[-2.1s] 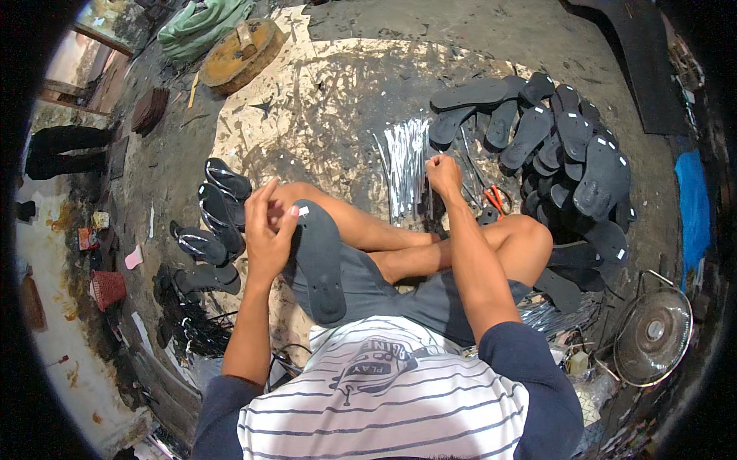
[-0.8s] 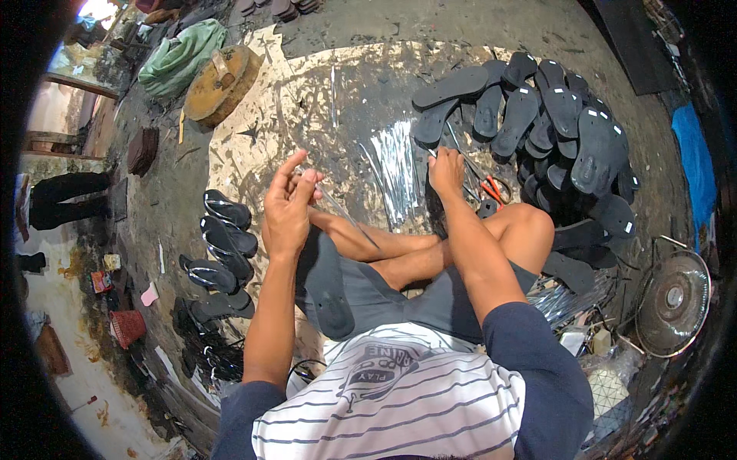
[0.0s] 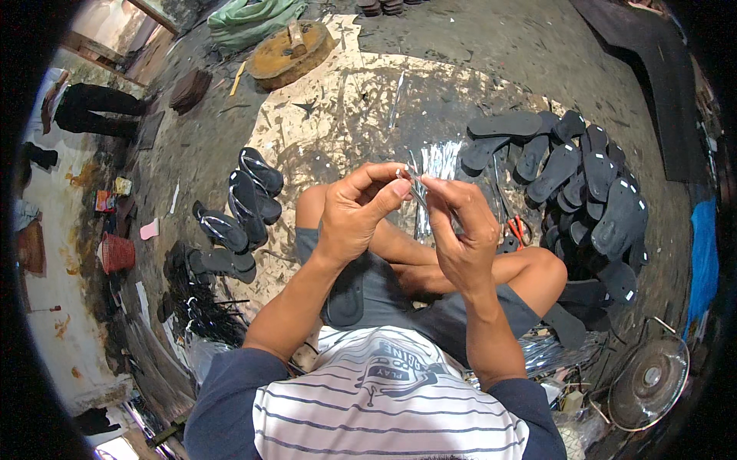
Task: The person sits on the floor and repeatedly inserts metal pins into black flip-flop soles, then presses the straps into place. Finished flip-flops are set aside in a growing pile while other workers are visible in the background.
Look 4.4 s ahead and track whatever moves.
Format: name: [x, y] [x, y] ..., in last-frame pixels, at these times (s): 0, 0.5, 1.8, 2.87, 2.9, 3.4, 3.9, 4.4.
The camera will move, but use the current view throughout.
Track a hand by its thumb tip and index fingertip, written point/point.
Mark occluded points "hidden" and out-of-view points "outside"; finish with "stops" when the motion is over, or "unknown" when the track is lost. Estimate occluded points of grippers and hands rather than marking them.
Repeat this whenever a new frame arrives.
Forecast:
black flip-flop sole: [346, 293] [346, 293] [394, 190] [417, 182] [414, 183] [427, 183] [442, 185] [371, 185]
clear plastic flip-flop strap: [416, 190] [414, 182] [398, 210] hidden hidden [473, 155] [373, 244] [398, 217]
left hand: [401, 187]/[407, 170] [404, 194]/[408, 176] [381, 207]/[387, 183] [404, 211]/[414, 167] [399, 205]/[408, 163] [382, 185]/[385, 167] [386, 177]/[392, 150] [372, 164]/[379, 152]
right hand: [434, 206]/[428, 180] [422, 208]/[422, 190] [406, 215]/[415, 207] [422, 198]/[428, 191] [422, 201]/[429, 193] [449, 189]/[421, 193] [444, 197]/[436, 210] [447, 202]/[459, 194]

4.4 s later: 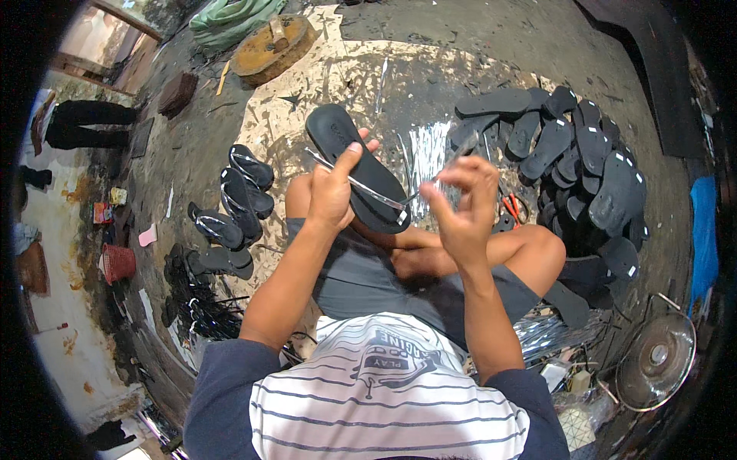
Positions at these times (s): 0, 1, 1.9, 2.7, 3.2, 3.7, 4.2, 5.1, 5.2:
black flip-flop sole: [357, 169] [379, 167] [389, 160] [392, 154] [373, 171] [344, 168] [236, 214] [218, 231] [218, 231]
black flip-flop sole: [493, 102] [493, 102] [493, 102] [493, 102] [493, 102] [493, 102] [504, 110] [334, 237] [338, 238]
clear plastic flip-flop strap: [386, 200] [384, 215] [373, 196] [402, 176] [397, 161] [359, 148] [228, 210] [215, 228] [215, 228]
left hand: [356, 148]/[364, 136] [389, 188]/[383, 176] [397, 185]/[373, 138] [383, 182]/[377, 147] [345, 177]/[345, 154] [288, 165]/[299, 150] [219, 205]/[211, 197] [322, 241]/[301, 217] [323, 241]/[306, 215]
right hand: [435, 181]/[447, 172] [401, 172]/[414, 169] [396, 187]/[401, 177] [398, 181]/[406, 173] [425, 163]/[422, 154] [385, 139]/[384, 126] [473, 112]/[469, 99] [398, 91]/[402, 89] [422, 117]/[432, 115]

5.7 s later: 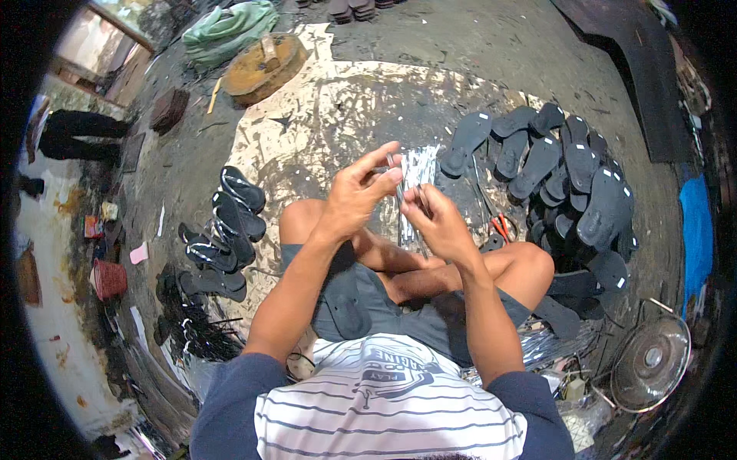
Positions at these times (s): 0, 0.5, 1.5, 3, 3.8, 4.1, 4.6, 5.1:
black flip-flop sole: [343, 301] [343, 301] [340, 286] [386, 200] [382, 203] [393, 190] [405, 196] [400, 198]
clear plastic flip-flop strap: [400, 190] [402, 198] [457, 306] [398, 203] [390, 189] [423, 120] [406, 166] [367, 241]
left hand: [392, 173]/[393, 155] [388, 207]/[393, 192] [337, 267]/[327, 234] [382, 218]/[387, 171] [366, 193]/[372, 172] [364, 192]/[362, 176] [385, 210]/[392, 197] [321, 160]/[339, 152]
right hand: [406, 205]/[406, 196] [426, 219]/[422, 200] [463, 451]/[478, 447] [396, 210]/[403, 202] [399, 200]/[405, 190] [416, 204]/[397, 205] [420, 188]/[402, 188] [413, 192]/[398, 186]

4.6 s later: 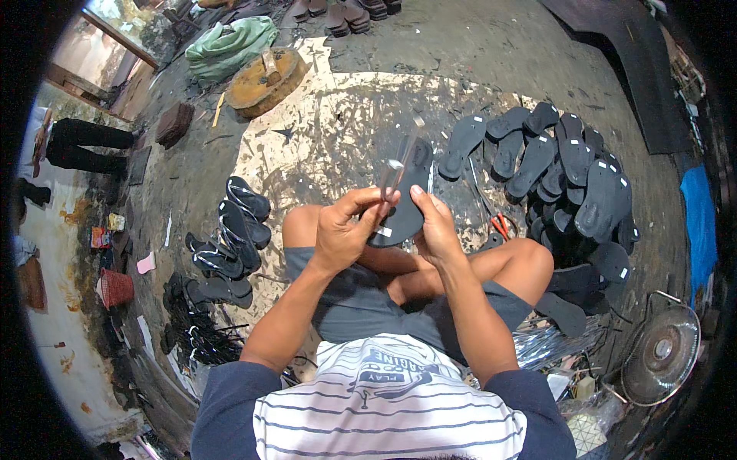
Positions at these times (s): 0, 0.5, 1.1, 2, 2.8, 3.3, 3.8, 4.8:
black flip-flop sole: [401, 193] [395, 194] [365, 207] [362, 193] [366, 189] [364, 186] [339, 201] [214, 251]
black flip-flop sole: [462, 146] [462, 146] [462, 146] [462, 146] [462, 146] [462, 146] [462, 146] [326, 173]
clear plastic flip-flop strap: [400, 164] [367, 238] [394, 259] [380, 239] [387, 208] [395, 232] [398, 228] [210, 248]
left hand: [382, 206]/[388, 194] [321, 162]/[338, 156] [370, 195]/[374, 188] [378, 205]/[365, 180] [376, 211]/[376, 189] [372, 208]/[368, 179] [368, 190]/[361, 168] [301, 163]/[288, 154]
right hand: [416, 187]/[400, 188] [408, 190]/[395, 187] [412, 179]/[419, 170] [386, 199]/[393, 190] [382, 208]/[392, 200] [379, 198]/[385, 190] [378, 190]/[381, 184] [366, 200]/[363, 198]

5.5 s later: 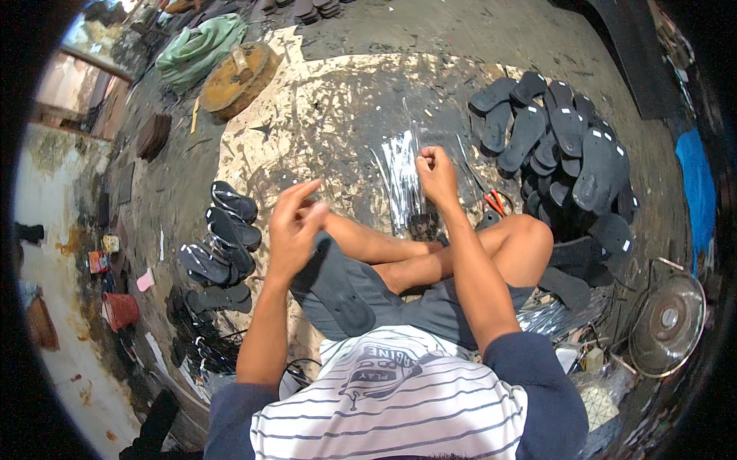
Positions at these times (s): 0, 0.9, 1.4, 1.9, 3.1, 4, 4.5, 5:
black flip-flop sole: [335, 285] [335, 285] [335, 285] [341, 285] [355, 207] [362, 205] [381, 177] [383, 180]
clear plastic flip-flop strap: [415, 136] [377, 181] [380, 200] [447, 280] [379, 203] [375, 194] [436, 171] [368, 218]
left hand: [322, 206]/[311, 177] [360, 185]/[363, 163] [362, 204]/[358, 177] [332, 266]/[322, 238] [366, 216]/[356, 178] [351, 202]/[352, 178] [365, 209]/[357, 181] [327, 198]/[336, 181]
right hand: [418, 161]/[422, 157] [401, 203]/[387, 179] [393, 214]/[391, 199] [469, 440]/[471, 436] [373, 205]/[380, 197] [386, 202]/[393, 185] [407, 191]/[398, 194] [412, 189]/[404, 192]

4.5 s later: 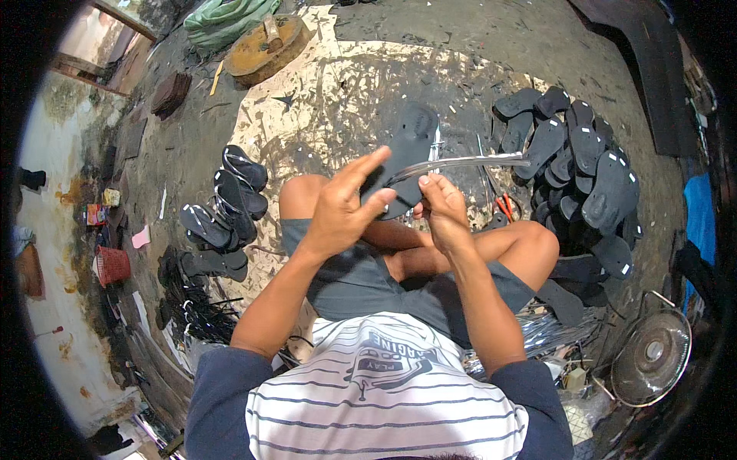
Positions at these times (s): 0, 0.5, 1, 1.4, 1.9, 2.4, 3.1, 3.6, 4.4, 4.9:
black flip-flop sole: [403, 159] [405, 162] [338, 160] [373, 180] [371, 163] [379, 163] [393, 190] [390, 161] [381, 154] [376, 146]
clear plastic flip-flop strap: [455, 163] [386, 196] [361, 183] [394, 238] [365, 203] [360, 190] [405, 163] [398, 175] [392, 172] [389, 164]
left hand: [382, 188]/[378, 159] [349, 169]/[359, 155] [330, 127]/[343, 118] [382, 175]/[385, 169] [385, 183]/[383, 167] [383, 181]/[378, 160] [393, 195]/[394, 154] [383, 185]/[382, 147] [383, 179]/[374, 141] [378, 173]/[373, 143]
right hand: [424, 178]/[414, 180] [429, 176]/[420, 178] [425, 194]/[432, 180] [406, 166]/[409, 158] [397, 167]/[408, 162] [399, 165]/[404, 156] [403, 161]/[406, 159] [398, 174]/[409, 170] [391, 169]/[399, 163] [390, 168]/[401, 164]

